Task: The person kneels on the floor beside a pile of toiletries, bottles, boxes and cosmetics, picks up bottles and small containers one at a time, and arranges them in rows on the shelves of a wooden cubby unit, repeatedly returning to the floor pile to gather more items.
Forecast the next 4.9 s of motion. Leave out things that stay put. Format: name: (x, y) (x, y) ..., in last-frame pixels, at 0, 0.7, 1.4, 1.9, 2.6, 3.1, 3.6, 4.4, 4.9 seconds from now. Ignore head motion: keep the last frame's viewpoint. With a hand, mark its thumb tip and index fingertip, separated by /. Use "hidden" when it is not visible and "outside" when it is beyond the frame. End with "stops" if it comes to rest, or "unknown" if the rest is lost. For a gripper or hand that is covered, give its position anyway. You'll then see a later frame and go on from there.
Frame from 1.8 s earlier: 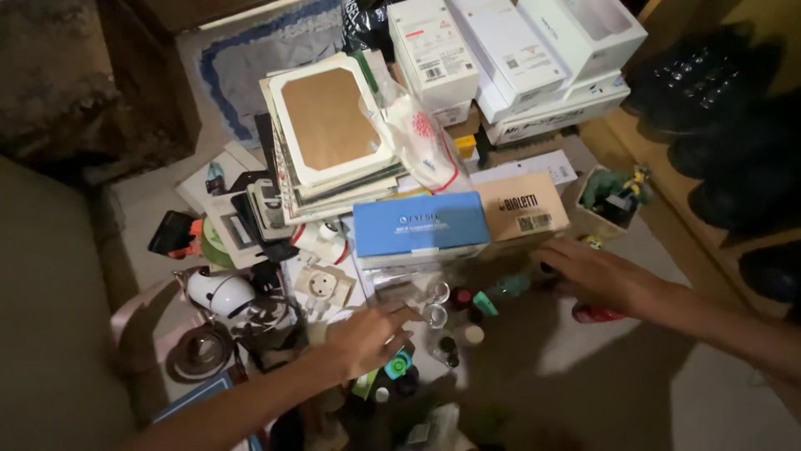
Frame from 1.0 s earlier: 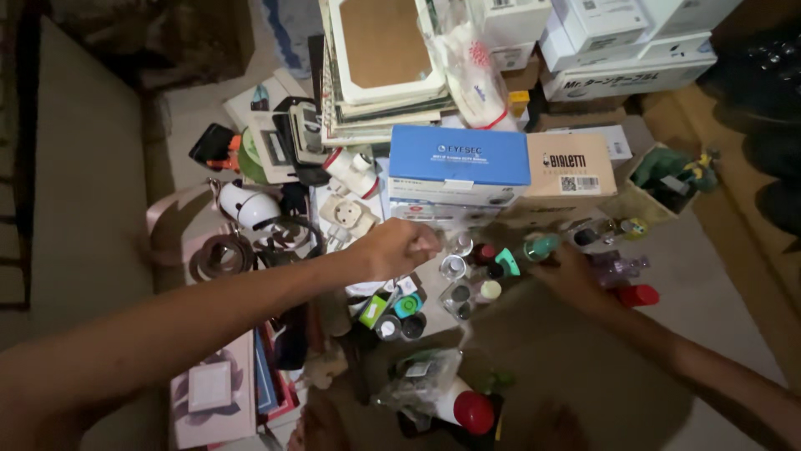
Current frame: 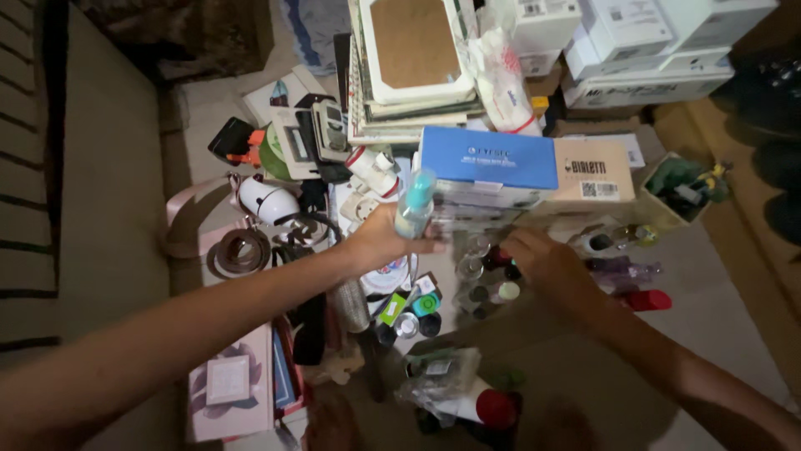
clear spray bottle with teal cap: (414, 207) (408, 233) (420, 238) (480, 238) (523, 237) (531, 236) (530, 235) (560, 231) (552, 230)
white bottle with black cap: (589, 242) (589, 242) (589, 242) (576, 255) (571, 263) (576, 260) (578, 258) (614, 257) (604, 260)
clear perfume bottle with gold sprayer: (619, 236) (619, 236) hidden hidden (632, 225) (620, 232) stops
purple perfume bottle: (621, 272) (621, 272) (621, 272) (621, 272) (621, 272) (621, 272) (637, 271) (689, 265) (632, 239)
left hand: (438, 251)/(427, 242) (427, 272)/(420, 260) (440, 276)/(435, 263) (502, 286)/(499, 263) (544, 288)/(531, 270) (547, 283)/(534, 267) (547, 284)/(532, 269) (576, 287)/(558, 264) (572, 285)/(554, 262)
right hand: (519, 263)/(507, 248) (473, 282)/(452, 270) (606, 250)/(599, 241) (574, 262)/(582, 247) (627, 248)/(626, 214) (633, 249)/(624, 216) (636, 291)/(621, 264) (662, 250)/(662, 257) (606, 237)/(638, 244)

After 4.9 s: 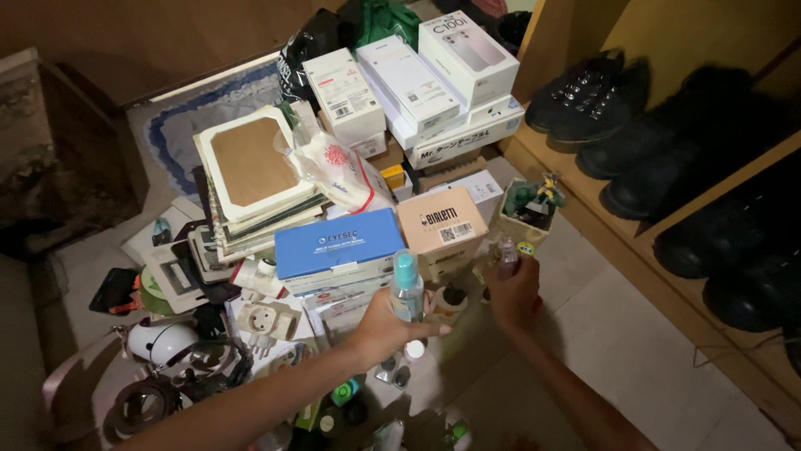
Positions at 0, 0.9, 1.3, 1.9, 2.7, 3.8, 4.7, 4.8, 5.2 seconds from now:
clear spray bottle with teal cap: (407, 288) (406, 271) (384, 174) hidden outside outside outside outside outside
white bottle with black cap: (448, 304) (449, 285) (444, 185) hidden outside outside hidden hidden hidden
clear perfume bottle with gold sprayer: (486, 264) (485, 263) (518, 209) hidden hidden outside hidden hidden outside
purple perfume bottle: (507, 261) (504, 260) (561, 219) hidden outside outside hidden hidden hidden
left hand: (444, 330)/(424, 313) (439, 317)/(439, 290) (431, 225)/(410, 207) unknown
right hand: (486, 265)/(513, 263) (486, 269)/(510, 257) (520, 214)/(545, 193) outside outside outside outside outside outside

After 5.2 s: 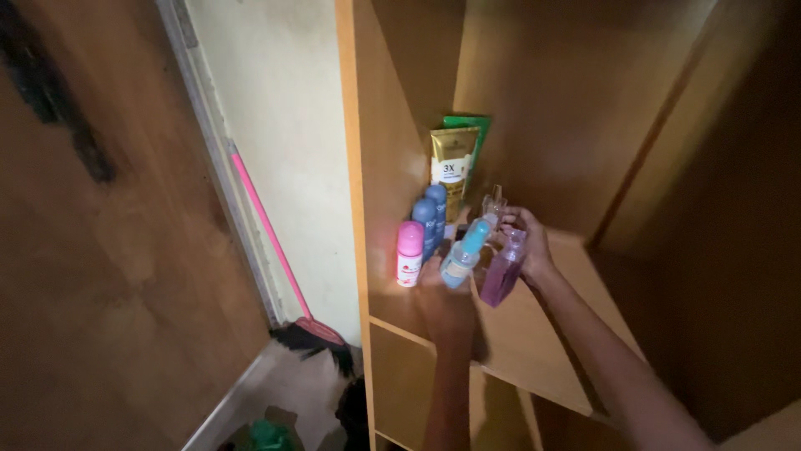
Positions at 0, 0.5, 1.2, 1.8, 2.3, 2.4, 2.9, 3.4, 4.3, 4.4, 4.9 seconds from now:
clear perfume bottle with gold sprayer: (492, 212) (484, 199) (485, 190) (487, 190) (491, 182) stops
purple perfume bottle: (503, 269) (503, 269) (503, 269) (503, 269) (503, 269) (501, 270) (498, 267) (511, 246) (471, 211) stops
right hand: (517, 207)/(506, 212) (492, 220)/(490, 212) (471, 229)/(489, 213) (477, 229)/(486, 211) (516, 232)/(509, 228) (514, 278)/(512, 239) (501, 271)/(500, 239) (503, 252)/(522, 234) (466, 241)/(470, 239) (468, 239)/(470, 235) (459, 225)/(488, 199)

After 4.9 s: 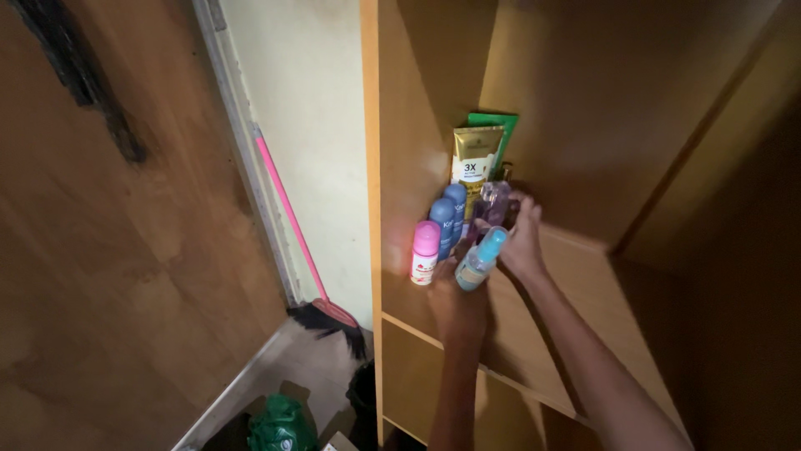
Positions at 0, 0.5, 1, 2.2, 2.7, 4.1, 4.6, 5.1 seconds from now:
clear spray bottle with teal cap: (481, 259) (482, 260) (486, 258) (489, 255) (497, 236) (519, 200) (520, 197) hidden
white bottle with black cap: hidden hidden (483, 238) (490, 205) (490, 204) (490, 204) (490, 204) hidden
purple perfume bottle: (492, 208) (525, 210) (526, 200) (525, 197) (525, 197) hidden hidden hidden
left hand: (479, 265)/(466, 237) (481, 273)/(467, 256) (481, 268)/(468, 256) (515, 275)/(466, 244) (508, 275)/(488, 284) (519, 282)/(504, 279) (460, 361)/(468, 339) outside
right hand: (477, 220)/(510, 195) (505, 225)/(535, 215) (520, 220)/(541, 222) (505, 219)/(504, 221) (503, 276)/(501, 260) (504, 232)/(524, 229) (508, 246)/(530, 233) outside

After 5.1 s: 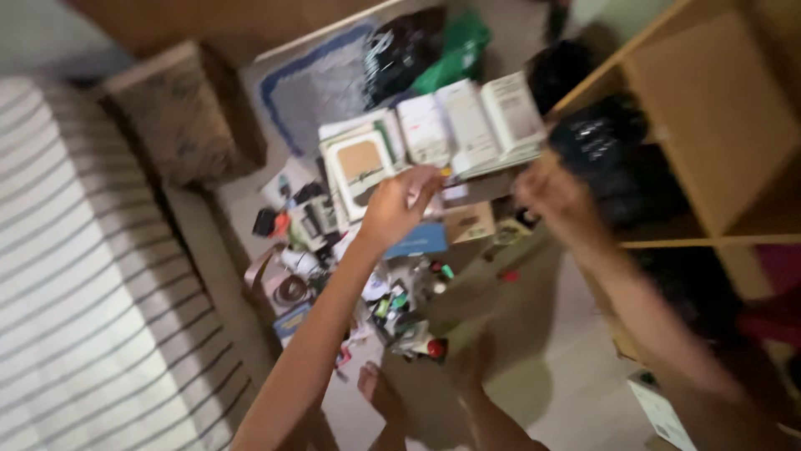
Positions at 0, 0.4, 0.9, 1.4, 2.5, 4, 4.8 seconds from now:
clear glass bottle with black cap: hidden hidden (421, 292) (418, 284) (396, 258) (391, 253) (404, 250)
small bottle with cream cap: (438, 288) (438, 288) (438, 288) (438, 288) (437, 283) (480, 279) (474, 284)
left hand: (433, 185)/(438, 178) (391, 306)/(394, 302) (412, 302)/(421, 280) (412, 294)/(422, 276) (410, 273)/(411, 259) (400, 266)/(399, 242) (409, 265)/(417, 250)
right hand: (526, 190)/(528, 183) (472, 291)/(473, 286) (471, 288)/(471, 268) (477, 300)/(475, 284) (434, 283)/(451, 268) (463, 272)/(464, 263) (419, 280)/(449, 245)

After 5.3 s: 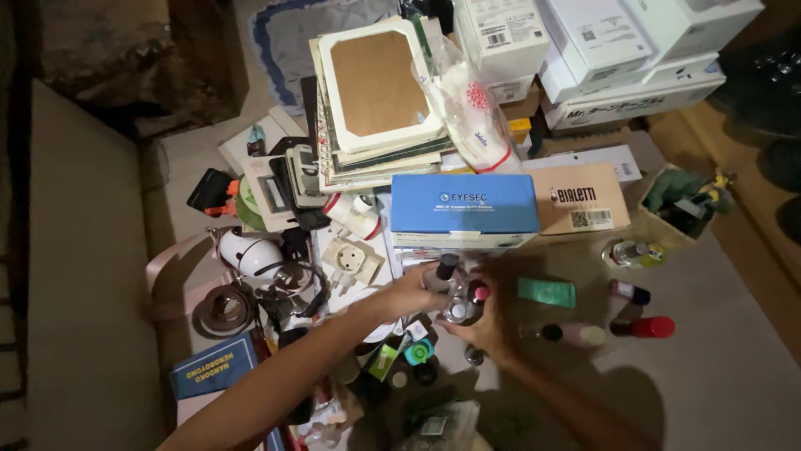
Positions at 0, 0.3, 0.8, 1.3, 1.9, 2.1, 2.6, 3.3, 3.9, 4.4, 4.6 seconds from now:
clear glass bottle with black cap: (442, 276) (444, 275) (446, 278) (478, 271) hidden hidden hidden hidden hidden hidden hidden
bunch of small clear and red bottles: (466, 301) (468, 303) (466, 302) (510, 303) hidden hidden hidden hidden hidden hidden hidden
left hand: (451, 305)/(463, 284) (450, 304)/(466, 283) (452, 307)/(466, 284) (484, 308)/(505, 280) unknown
right hand: (439, 323)/(473, 275) (445, 317)/(471, 280) (444, 318)/(473, 276) (471, 318)/(510, 279) outside unknown

